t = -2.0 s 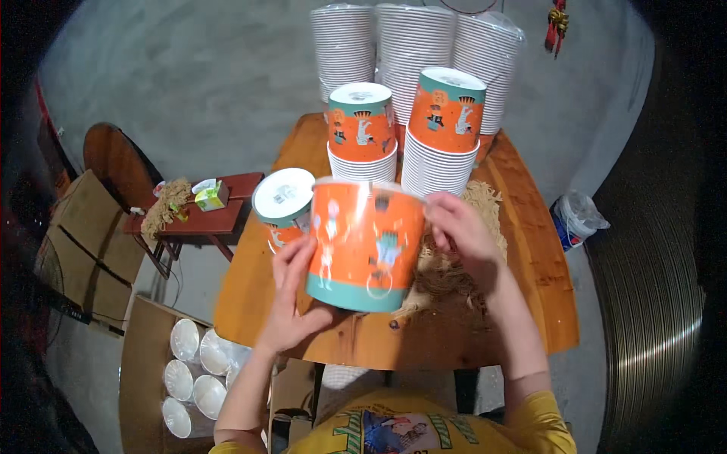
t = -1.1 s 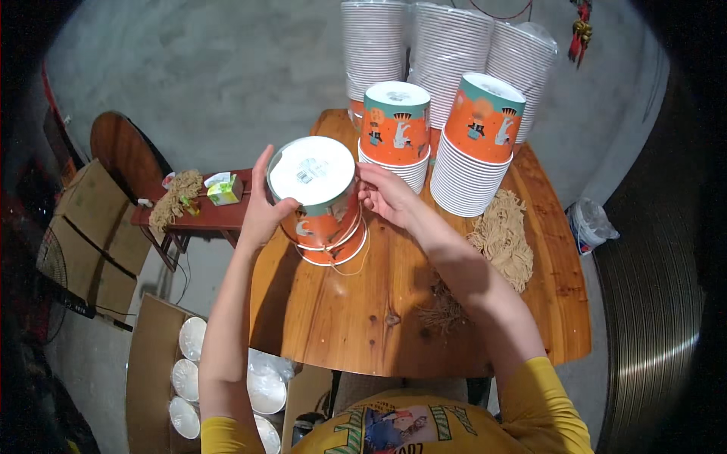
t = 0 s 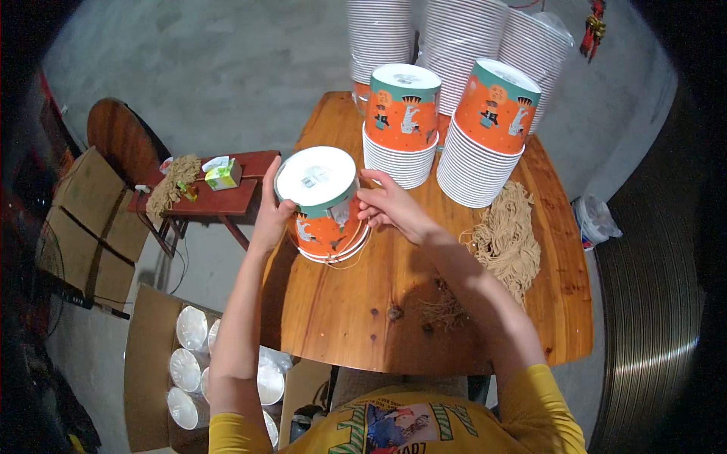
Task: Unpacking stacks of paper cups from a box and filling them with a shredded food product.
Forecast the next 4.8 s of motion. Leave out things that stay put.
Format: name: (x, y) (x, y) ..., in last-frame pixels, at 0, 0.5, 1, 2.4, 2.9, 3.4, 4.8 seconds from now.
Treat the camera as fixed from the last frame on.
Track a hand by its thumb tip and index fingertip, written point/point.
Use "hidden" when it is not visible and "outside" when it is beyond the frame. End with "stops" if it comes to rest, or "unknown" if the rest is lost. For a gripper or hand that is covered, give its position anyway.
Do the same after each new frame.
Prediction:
orange printed paper tub with twine handle: (323, 200) (328, 204) (327, 204) (342, 204) stops
orange printed paper tub: (498, 107) (498, 107) (498, 107) (552, 54) (422, 238) (406, 256) (413, 264)
left hand: (293, 203)/(277, 157) (257, 209)/(278, 195) (278, 212)/(297, 196) (401, 235)/(398, 197) (423, 277)/(415, 252) (412, 311)/(424, 287) (418, 346)/(424, 346)
right hand: (359, 193)/(362, 180) (351, 226)/(367, 182) (345, 225)/(369, 189) (607, 87)/(610, 78) (512, 250)/(511, 243) (486, 248)/(490, 246) (512, 292)/(514, 288)

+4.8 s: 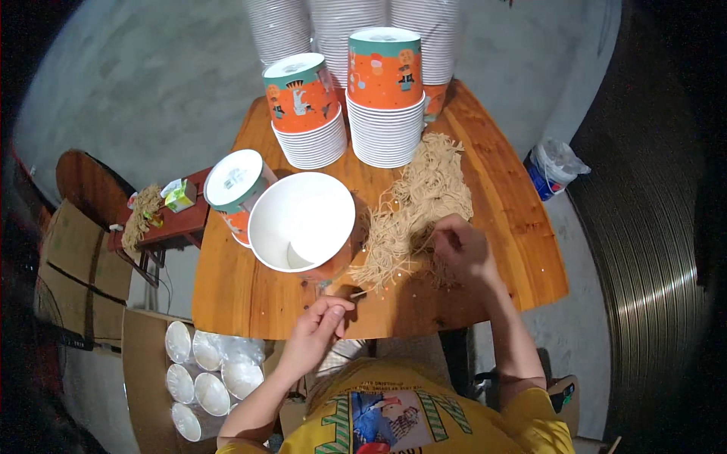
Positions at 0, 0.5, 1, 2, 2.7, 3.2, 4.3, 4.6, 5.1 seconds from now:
orange printed paper tub: (304, 227) (304, 227) (304, 227) (307, 232) (294, 240) (294, 242) (303, 232) stops
single strand of tan twine: (359, 294) (393, 268) (356, 297) (394, 271) (322, 249) (317, 253) (311, 271) (316, 267) (319, 264)
left hand: (340, 309)/(351, 310) (388, 279)/(399, 274) (349, 303)/(347, 307) (304, 255)/(306, 239) (257, 267)/(273, 235) (263, 260)/(273, 234) (293, 260)/(303, 245) (300, 264)/(308, 249) (302, 264)/(309, 250)
right hand: (436, 239)/(437, 234) (400, 264)/(403, 262) (420, 253)/(420, 240) (382, 270)/(387, 268) (331, 271)/(333, 265) (328, 278)/(331, 273) (324, 291)/(327, 283) (335, 276)/(335, 273) (338, 275)/(339, 269)

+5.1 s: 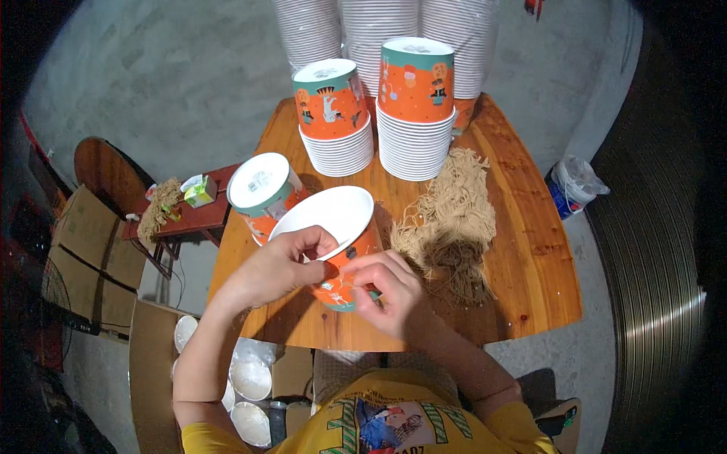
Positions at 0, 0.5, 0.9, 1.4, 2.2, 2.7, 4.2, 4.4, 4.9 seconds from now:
single strand of tan twine: (343, 277) (341, 271) (354, 279) (356, 269) (353, 275) (361, 263) (361, 267) (362, 267) (362, 254)
left hand: (326, 275)/(333, 262) (327, 276)/(335, 263) (331, 278)/(337, 264) (337, 280)/(350, 253) (345, 279)/(343, 273) (340, 274)/(344, 248) (356, 261)/(359, 267) (361, 264)/(358, 272) (352, 245)/(346, 248)
right hand: (361, 289)/(363, 283) (361, 286)/(363, 281) (366, 284)/(370, 280) (364, 280)/(366, 284) (358, 278)/(361, 279) (368, 265)/(373, 264) (370, 269)/(377, 270) (370, 272)/(376, 272) (377, 258)/(378, 254)

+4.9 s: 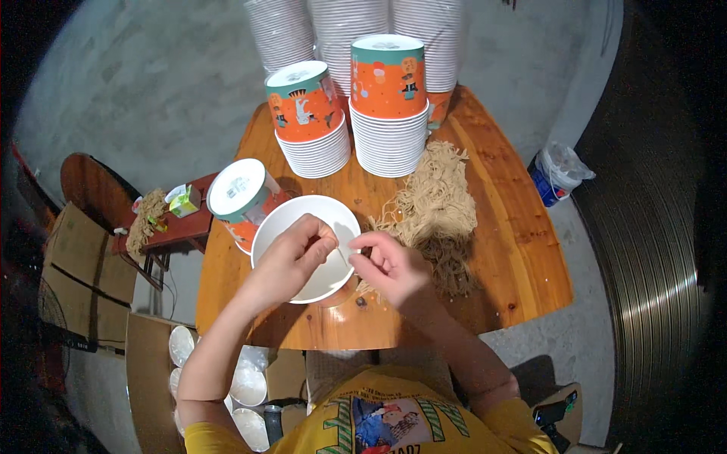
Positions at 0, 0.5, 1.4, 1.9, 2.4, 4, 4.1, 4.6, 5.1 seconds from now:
single strand of tan twine: (342, 252) (352, 246) (368, 262) (367, 258) (372, 261) (372, 262) (371, 264) (366, 265) (361, 271)
left hand: (331, 244)/(325, 247) (349, 265)/(353, 242) (356, 265)/(362, 264) (358, 259)/(362, 262) (357, 258)/(361, 262) unknown
right hand: (357, 256)/(358, 252) (351, 252)/(354, 250) (367, 228)/(356, 230) (378, 258)/(381, 263) (387, 263)/(391, 258) (382, 260)/(379, 267) (388, 254)/(379, 263) (370, 264)/(369, 274) (361, 284)/(369, 285)

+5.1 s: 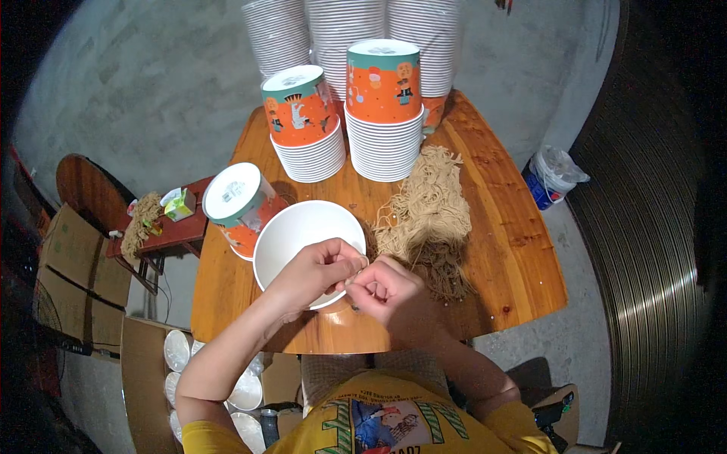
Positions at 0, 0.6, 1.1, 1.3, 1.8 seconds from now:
single strand of tan twine: (356, 275) (361, 269) stops
left hand: (357, 263)/(360, 266) (357, 262)/(361, 264) (356, 264)/(356, 260) (353, 266)/(355, 256) (353, 278)/(349, 270)
right hand: (356, 288)/(364, 289) (355, 289)/(357, 281) (386, 262)/(381, 245) (363, 275)/(366, 263) (361, 272)/(367, 269)

